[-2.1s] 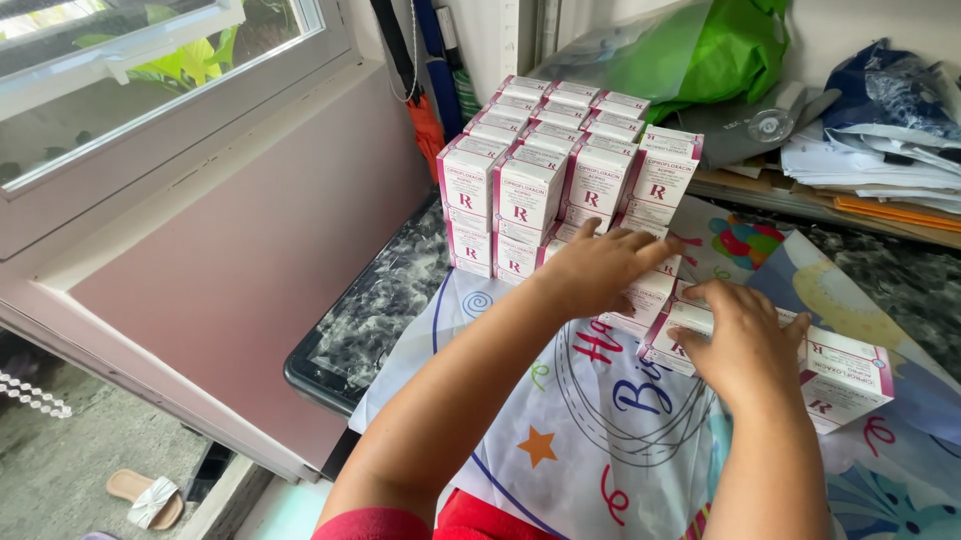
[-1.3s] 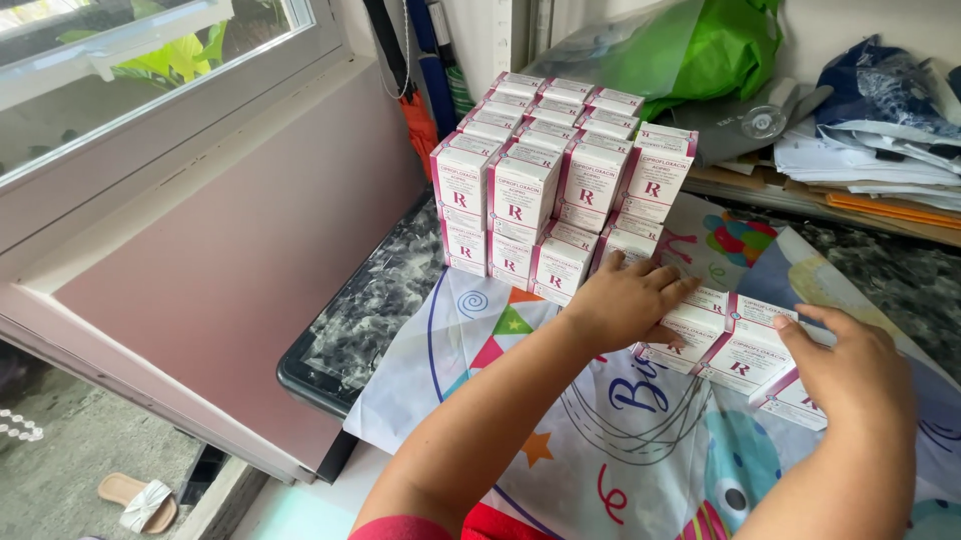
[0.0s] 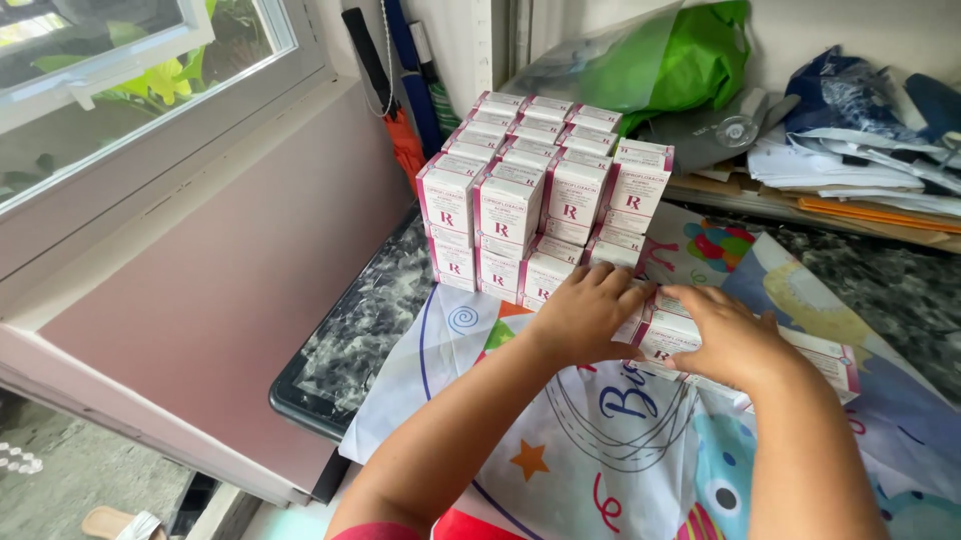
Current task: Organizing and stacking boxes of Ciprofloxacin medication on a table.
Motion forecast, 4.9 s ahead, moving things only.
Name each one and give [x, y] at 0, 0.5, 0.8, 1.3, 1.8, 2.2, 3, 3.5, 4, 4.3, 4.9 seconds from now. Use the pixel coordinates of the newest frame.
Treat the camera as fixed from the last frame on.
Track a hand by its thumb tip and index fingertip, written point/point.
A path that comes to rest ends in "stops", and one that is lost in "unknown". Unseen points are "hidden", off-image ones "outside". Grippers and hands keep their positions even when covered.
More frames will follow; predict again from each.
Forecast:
white and pink Ciprofloxacin box: [619, 315] [621, 302] [616, 289] [613, 284] [611, 281] [610, 284] [622, 284] [626, 289] [656, 278] [649, 279] [638, 307]
white and pink Ciprofloxacin box: [668, 333] [687, 317] [694, 301] [690, 293] [691, 291] [693, 291] [705, 302] [707, 312] [725, 275] [716, 274] [714, 256]
white and pink Ciprofloxacin box: [736, 353] [734, 328] [725, 284] [702, 216] [712, 193] [733, 175] stops
white and pink Ciprofloxacin box: [818, 370] [790, 374] [785, 349] [747, 261] [738, 244] [710, 225] [722, 211] [734, 211] [737, 195] stops
left hand: [641, 353]/[651, 279] [680, 350]/[697, 276] [684, 338]/[694, 272] [681, 336]/[693, 270] [680, 336]/[693, 270] [680, 337]/[694, 270] [689, 338]/[708, 271] [685, 335]/[712, 274] [698, 293]/[713, 248] [689, 309]/[702, 254] [624, 305]/[637, 269]
right hand: [670, 360]/[673, 288] [715, 355]/[725, 282] [721, 312]/[721, 247] [697, 241]/[707, 181] [695, 236]/[736, 159] [677, 232]/[711, 176] [725, 260]/[756, 214] [723, 233]/[744, 202] [764, 238]/[786, 215] [718, 274]/[719, 253] [692, 281]/[720, 244]

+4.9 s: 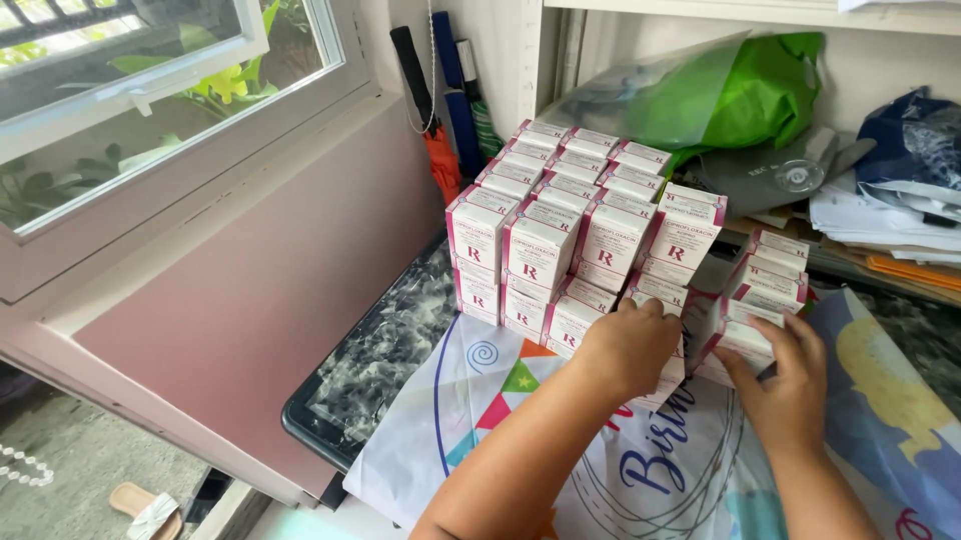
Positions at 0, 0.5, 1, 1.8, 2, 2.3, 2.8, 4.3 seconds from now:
white and pink Ciprofloxacin box: [658, 375] [665, 385] [671, 381] [742, 388] [772, 373] [769, 359] [764, 358] [750, 352]
white and pink Ciprofloxacin box: [743, 339] [768, 322] [786, 317] [786, 317] [786, 317] [786, 317] [786, 317] [780, 299]
white and pink Ciprofloxacin box: [767, 288] [767, 288] [767, 288] [767, 288] [767, 288] [767, 288] [767, 288] [779, 264]
left hand: [643, 371]/[661, 334] [647, 408]/[679, 345] [642, 398]/[666, 330] [710, 408]/[709, 345] [745, 419]/[726, 323] [753, 413]/[710, 321] [744, 394]/[729, 316] [727, 263]/[737, 259]
right hand: [720, 353]/[754, 318] [760, 343]/[782, 314] [666, 412]/[678, 339] [732, 418]/[749, 354] [774, 401]/[798, 337] [760, 382]/[805, 312] [740, 382]/[763, 326] [879, 291]/[800, 272]

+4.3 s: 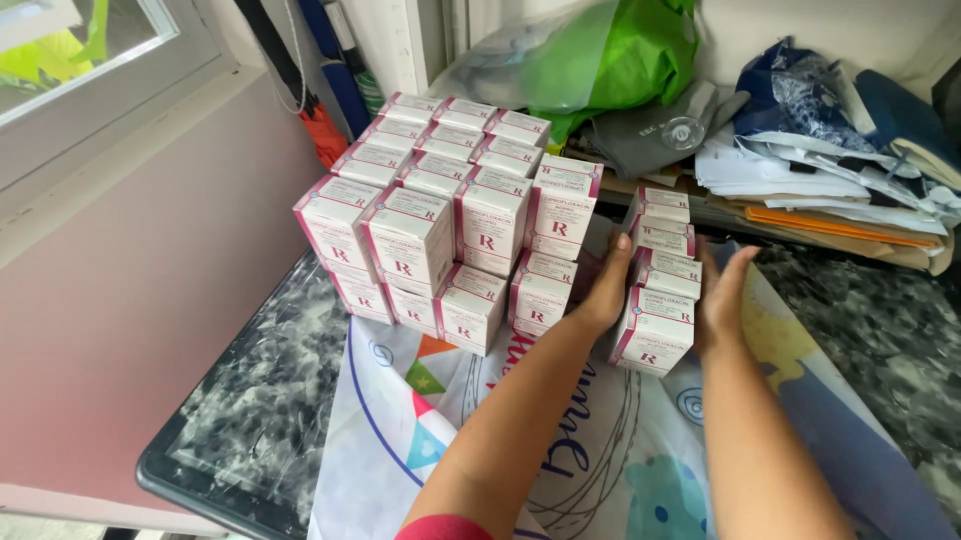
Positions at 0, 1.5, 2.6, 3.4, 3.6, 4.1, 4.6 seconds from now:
white and pink Ciprofloxacin box: [665, 276] [642, 285] stops
white and pink Ciprofloxacin box: [662, 239] [640, 249] stops
white and pink Ciprofloxacin box: [541, 294] [541, 294] [521, 334] [534, 370] [578, 401] [622, 410] [615, 409]
Happy Birthday banner: [563, 453] [560, 451] [533, 475] stops
left hand: [620, 238]/[632, 231] [591, 354]/[582, 315] [504, 343]/[515, 293] [527, 348]/[548, 308] [577, 412]/[584, 336] [607, 353]/[581, 285] [588, 277]/[644, 289]
right hand: [756, 252]/[690, 237] [790, 309]/[822, 285] [541, 325]/[536, 288] [542, 372]/[558, 323] [586, 415]/[596, 362] [682, 380]/[693, 343] [728, 293]/[671, 282]

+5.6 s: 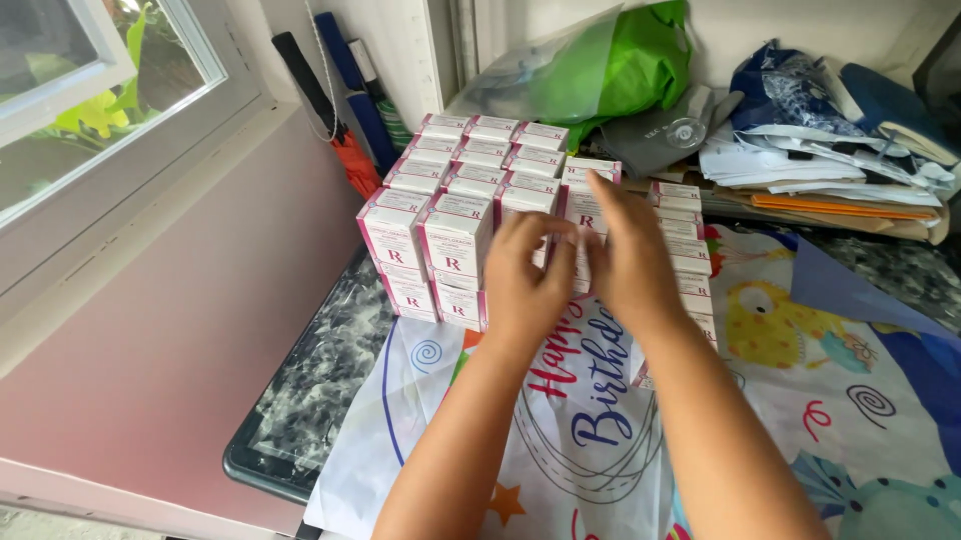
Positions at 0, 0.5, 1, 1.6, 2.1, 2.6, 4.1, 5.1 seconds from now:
white and pink Ciprofloxacin box: [526, 207] [537, 217] [568, 246] [610, 399] [762, 432] [735, 348] [724, 210] [724, 210]
white and pink Ciprofloxacin box: [589, 197] [589, 197] [589, 197] [589, 197] [589, 197] [589, 197] [589, 197] [790, 409]
left hand: [571, 241]/[570, 230] [536, 253]/[541, 201] [546, 275]/[549, 211] [574, 414]/[585, 359] [644, 424]/[630, 335] [680, 315]/[641, 281] [636, 267]/[625, 267] [659, 334]/[613, 302]
right hand: [586, 231]/[596, 173] [553, 254]/[551, 218] [562, 273]/[575, 220] [610, 424]/[612, 377] [795, 465]/[761, 379] [748, 366]/[746, 305] [628, 197]/[622, 132] [803, 419]/[780, 334]

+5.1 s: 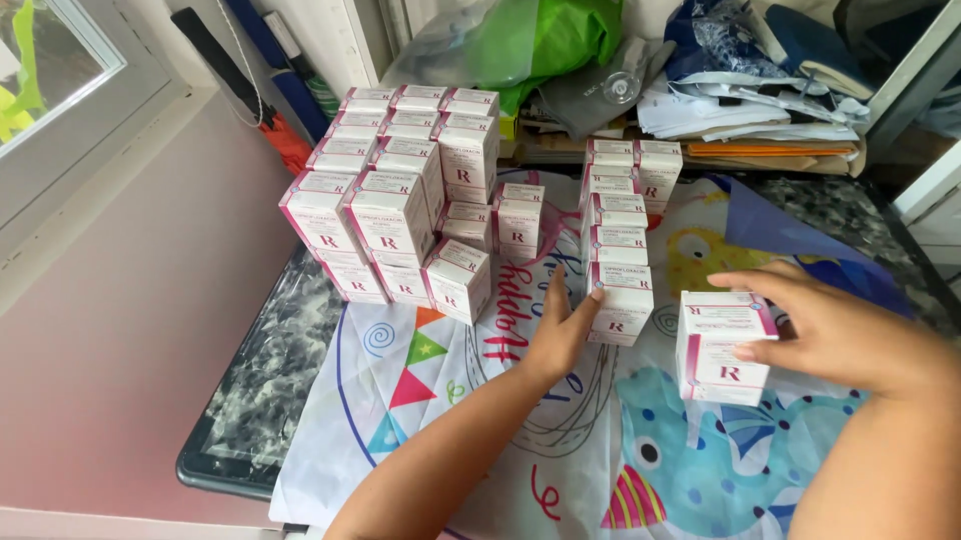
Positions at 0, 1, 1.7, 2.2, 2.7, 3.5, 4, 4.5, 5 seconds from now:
white and pink Ciprofloxacin box: [724, 348] [681, 238] [672, 210] [661, 206] [660, 208] [669, 203] [666, 201] [662, 193] [662, 193]
left hand: [600, 292]/[558, 267] [582, 236]/[571, 233] [567, 182]/[559, 182] [570, 173]/[602, 174] [574, 177]/[588, 171] [583, 180]/[588, 172] [581, 180]/[576, 174] [589, 164]/[581, 145] [488, 284]/[473, 246]
right hand: [734, 356]/[710, 278] [693, 249]/[690, 197] [730, 176]/[713, 166] [722, 169]/[675, 164] [692, 186]/[684, 172] [658, 206]/[688, 175] [653, 208]/[691, 175] [684, 148]/[724, 136] [522, 275]/[512, 231]

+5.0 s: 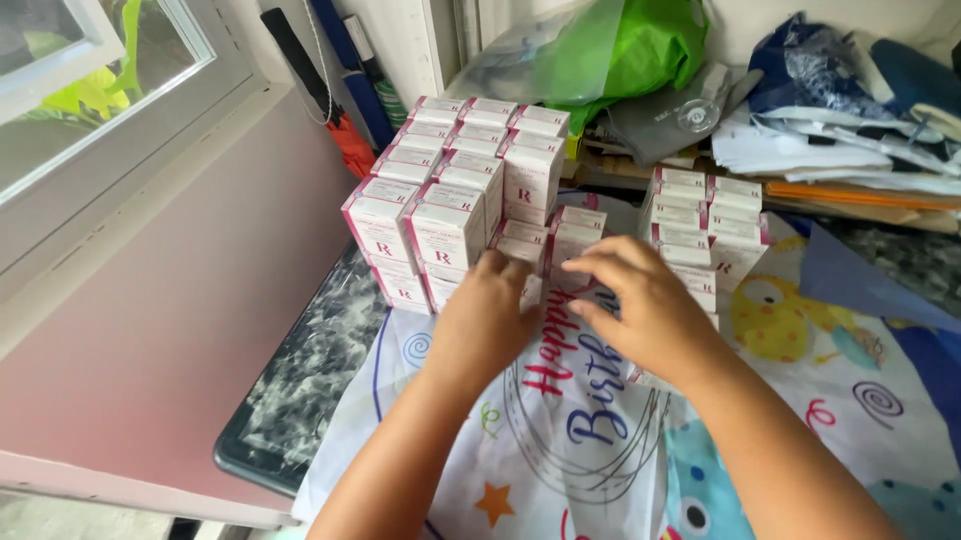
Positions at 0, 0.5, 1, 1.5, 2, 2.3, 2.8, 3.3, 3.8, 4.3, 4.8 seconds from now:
white and pink Ciprofloxacin box: [510, 300] [518, 310] [631, 435] [749, 347] [735, 292] [739, 291] [727, 290] stops
white and pink Ciprofloxacin box: [575, 240] [575, 240] [575, 240] [575, 240] [575, 240] [575, 240] [575, 240] [575, 240] [572, 257] [585, 274] [569, 358]
left hand: [537, 313]/[528, 273] [519, 340]/[527, 307] [617, 427]/[600, 379] [636, 312]/[613, 295] [622, 257]/[623, 246] [631, 263]/[638, 246] [626, 265]/[645, 245] [634, 243]/[623, 227] [583, 272]/[586, 223] [585, 294]/[598, 242] [560, 376]/[553, 324]
right hand: [574, 311]/[570, 265] [535, 368]/[531, 291] [649, 475]/[622, 383] [747, 381]/[759, 302] [719, 307]/[772, 245] [790, 263]/[799, 248] [799, 272]/[730, 255] [784, 252]/[796, 247] [591, 365]/[596, 314] [646, 317]/[642, 293] [618, 348]/[613, 304]

